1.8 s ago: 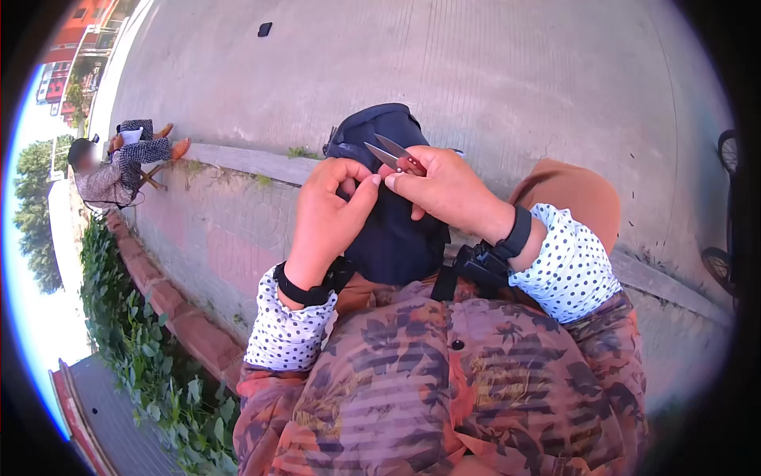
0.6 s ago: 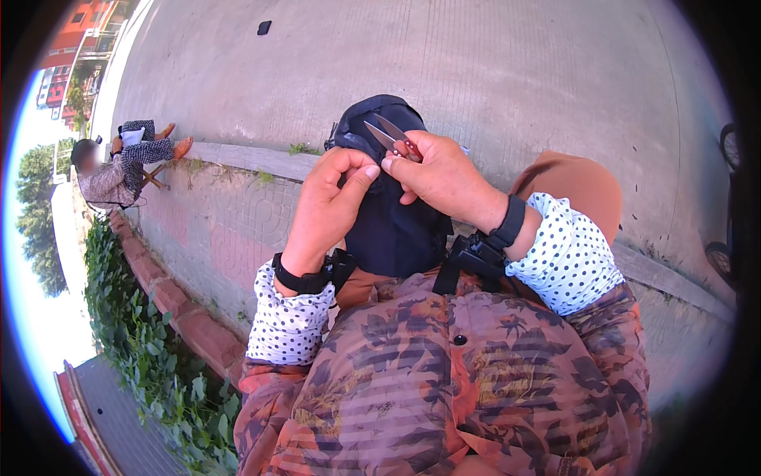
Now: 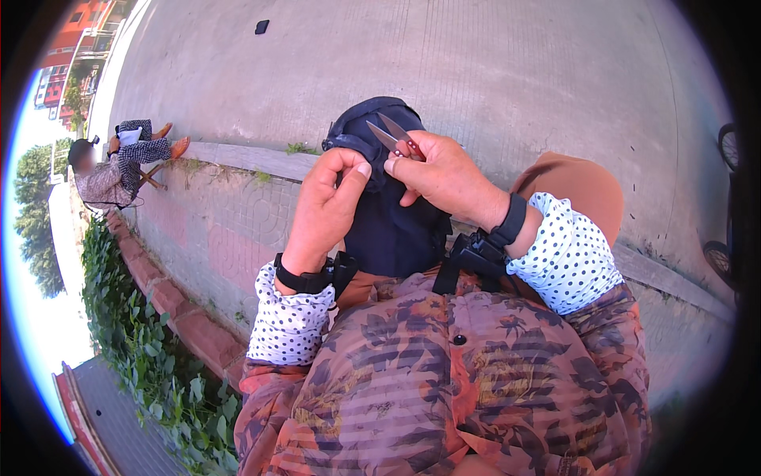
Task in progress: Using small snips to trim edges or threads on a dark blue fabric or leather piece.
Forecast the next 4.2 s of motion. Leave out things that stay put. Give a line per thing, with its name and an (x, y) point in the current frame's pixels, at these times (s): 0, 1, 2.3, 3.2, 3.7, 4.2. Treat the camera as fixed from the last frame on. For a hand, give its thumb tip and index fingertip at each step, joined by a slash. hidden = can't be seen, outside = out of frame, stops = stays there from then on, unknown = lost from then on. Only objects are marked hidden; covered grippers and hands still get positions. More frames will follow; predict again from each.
small red-handled thread snips: (400, 143) (400, 148) (398, 181) (425, 199) (430, 236) (438, 229)
left hand: (363, 167)/(362, 172) (358, 197)/(356, 184) (355, 201)/(359, 195) (347, 169)/(344, 158) (357, 160)/(354, 148) (372, 268)/(369, 255)
right hand: (387, 161)/(396, 169) (401, 149)/(398, 164) (408, 185)/(425, 188) (406, 226)/(414, 220) (403, 260)/(407, 249) (414, 239)/(418, 247)

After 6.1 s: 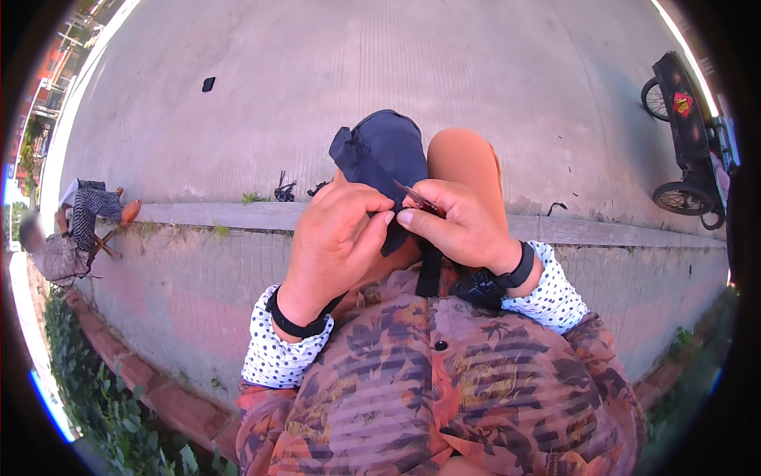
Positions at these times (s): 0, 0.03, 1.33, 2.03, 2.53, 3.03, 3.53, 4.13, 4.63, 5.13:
small red-handled thread snips: (419, 199) (419, 200) (429, 173) (434, 176) (422, 205) (427, 204) (428, 202) (435, 188) (432, 203) (432, 201)
dark blue fabric piece: (383, 161) (384, 162) (397, 147) (395, 156) stops
left hand: (386, 218)/(381, 206) (385, 216)/(381, 206) (393, 188)/(396, 185) (394, 193)/(395, 190) (396, 193)/(396, 190) (398, 198)/(400, 195) (400, 201)/(401, 197) (400, 201)/(403, 197) stops
right hand: (404, 215)/(410, 216) (404, 216)/(411, 217) (405, 193)/(412, 196) (412, 196)/(417, 190) (429, 217)/(432, 226) (434, 217)/(439, 223) (437, 214)/(444, 215) (438, 198)/(447, 207) (440, 216)/(448, 218) (437, 213)/(448, 217)

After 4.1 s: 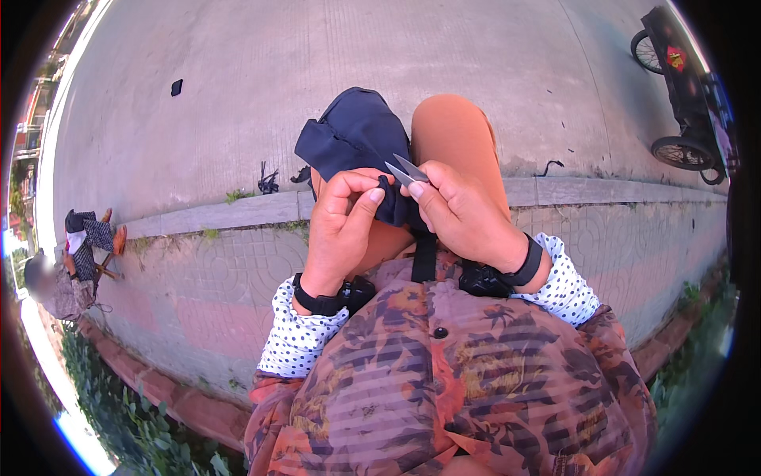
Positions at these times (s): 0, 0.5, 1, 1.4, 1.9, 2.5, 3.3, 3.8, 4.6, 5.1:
small red-handled thread snips: (411, 175) (410, 192) (411, 189) (435, 158) (410, 193) (408, 191) (403, 174) (406, 190) stops
right hand: (415, 186)/(427, 195) (420, 207)/(430, 206) (417, 202)/(430, 204) (434, 173)/(422, 186) (418, 208)/(426, 214) (425, 204)/(434, 201) (407, 189)/(417, 197) (418, 206)/(430, 205) (419, 204)/(431, 205) (413, 200)/(422, 203)

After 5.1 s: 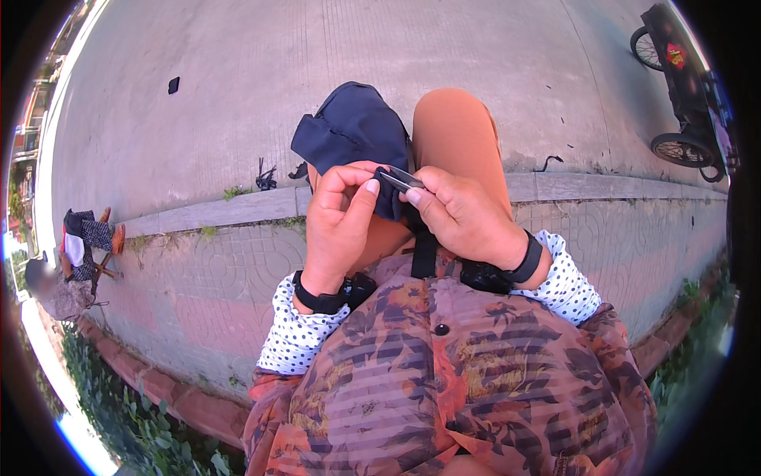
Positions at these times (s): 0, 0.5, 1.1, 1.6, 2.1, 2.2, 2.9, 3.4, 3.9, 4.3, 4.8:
small red-handled thread snips: (405, 180) (409, 168) (415, 176) (421, 162) (422, 160) (420, 162) (413, 193) (411, 186) (407, 181) (415, 171) (415, 189)
left hand: (372, 185)/(374, 180) (376, 190)/(379, 181) (381, 195)/(376, 191) (375, 190)/(373, 188) (380, 191)/(379, 190) (380, 189)/(380, 189) (385, 188)/(382, 189) (386, 188)/(382, 191) (383, 186)/(380, 192) (388, 193)/(384, 195) (388, 190)/(384, 193)
right hand: (411, 194)/(420, 198) (394, 189)/(403, 177) (405, 196)/(415, 188) (405, 185)/(413, 183) (402, 183)/(409, 181) (402, 184)/(409, 182) (432, 206)/(430, 197) (427, 204)/(427, 190) (417, 195)/(417, 188) (424, 182)/(422, 186) (430, 204)/(429, 194)

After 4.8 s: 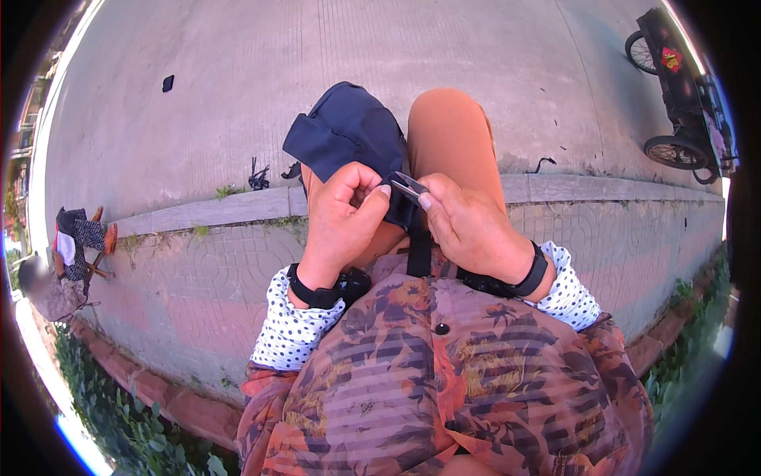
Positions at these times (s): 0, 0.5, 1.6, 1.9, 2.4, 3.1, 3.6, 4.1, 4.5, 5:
small red-handled thread snips: (411, 188) (411, 181) (409, 177) (407, 167) (404, 159) (409, 191) (404, 192) (401, 186) (417, 148) (417, 163)
left hand: (384, 189)/(380, 192) (379, 187)/(377, 191) (376, 195)/(377, 198) (366, 192)/(367, 201) (368, 191)/(370, 196) (375, 188)/(380, 191) (381, 194)/(376, 196) stops
right hand: (427, 204)/(425, 194) (420, 192)/(414, 193) (394, 205)/(408, 191) (391, 190)/(394, 185) (392, 179)/(393, 180) (420, 207)/(434, 211) (417, 206)/(431, 209) (412, 200)/(426, 202) (408, 170)/(411, 172) (403, 183)/(408, 187)

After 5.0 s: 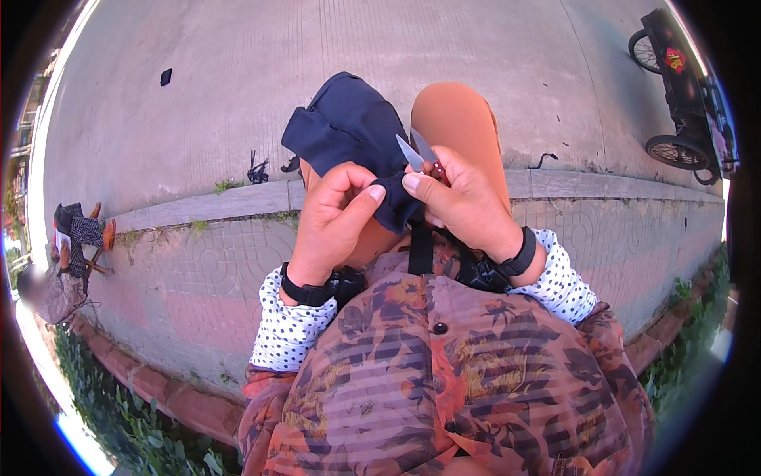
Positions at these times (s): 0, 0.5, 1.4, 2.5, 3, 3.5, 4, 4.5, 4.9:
small red-handled thread snips: (422, 158) (428, 153) (411, 189) (406, 154) (416, 163) (424, 160) (435, 147) (416, 193) (415, 194)
right hand: (407, 178)/(412, 182) (422, 171)/(420, 179) (426, 200)/(438, 208) (411, 161)/(406, 184) (402, 182)/(410, 182) (409, 177)/(411, 180) (430, 168)/(424, 179) (430, 205)/(430, 206) (431, 206)/(433, 201)

